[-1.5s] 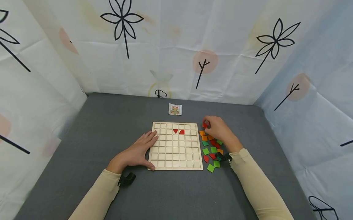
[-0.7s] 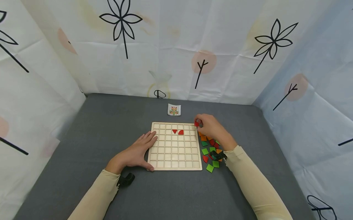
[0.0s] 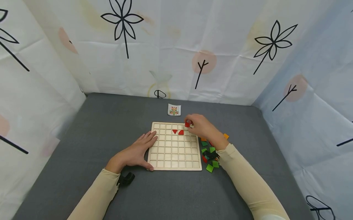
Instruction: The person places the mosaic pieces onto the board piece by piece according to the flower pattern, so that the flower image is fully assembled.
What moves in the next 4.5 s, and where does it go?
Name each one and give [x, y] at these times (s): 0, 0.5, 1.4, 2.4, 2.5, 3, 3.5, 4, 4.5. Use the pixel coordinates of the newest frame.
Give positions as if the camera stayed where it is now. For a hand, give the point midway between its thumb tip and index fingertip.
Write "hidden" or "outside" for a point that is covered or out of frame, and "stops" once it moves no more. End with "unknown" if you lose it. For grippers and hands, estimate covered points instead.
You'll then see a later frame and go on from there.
red quarter-circle mosaic tile: [188, 125] [184, 125] [180, 125] [174, 128] [173, 129] [171, 129] [169, 131] stops
right hand: [186, 127] [183, 127] [178, 126] [172, 129] [171, 129] [169, 129] [168, 130] stops

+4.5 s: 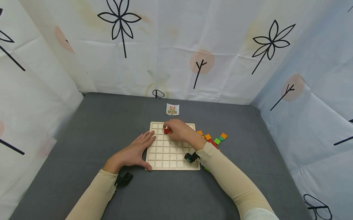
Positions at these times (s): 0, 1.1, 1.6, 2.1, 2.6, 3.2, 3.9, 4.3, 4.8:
right hand: [165, 131] [176, 126] [185, 124] [192, 122] [198, 123] [201, 125] [201, 131] stops

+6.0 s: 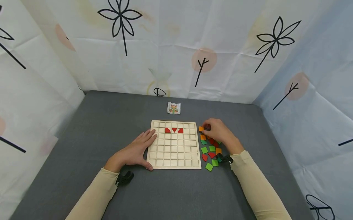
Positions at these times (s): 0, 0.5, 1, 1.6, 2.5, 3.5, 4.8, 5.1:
orange square mosaic tile: [201, 129] [199, 128] [196, 128] [193, 128] [187, 128] [180, 129] [172, 131] [171, 132]
right hand: [201, 131] [198, 130] [197, 130] [194, 129] [187, 129] [179, 131] [172, 134] [171, 134]

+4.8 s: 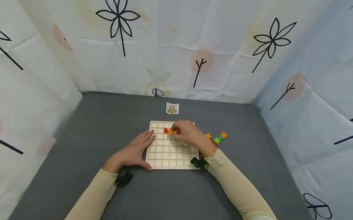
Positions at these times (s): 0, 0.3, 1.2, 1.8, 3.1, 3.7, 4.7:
right hand: [171, 134] [170, 134] [166, 136] [166, 137] [168, 135] [173, 134] [183, 131]

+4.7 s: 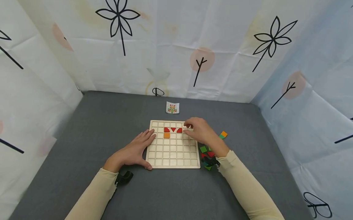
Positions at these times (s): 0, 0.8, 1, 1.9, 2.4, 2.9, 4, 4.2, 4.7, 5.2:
right hand: [183, 130] [191, 128] [193, 128] [201, 129] [204, 132] [203, 136] [202, 138] [202, 137] stops

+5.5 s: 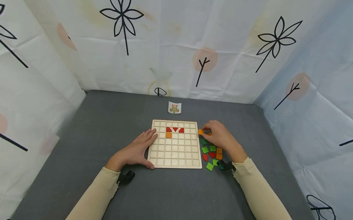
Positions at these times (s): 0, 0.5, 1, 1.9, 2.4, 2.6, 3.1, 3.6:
orange square mosaic tile: [201, 132] [198, 131] [195, 130] [188, 130] [184, 131] [183, 131] [180, 131] [177, 132]
right hand: [202, 134] [199, 133] [196, 132] [189, 131] [185, 132] [184, 132] [181, 133] [178, 134]

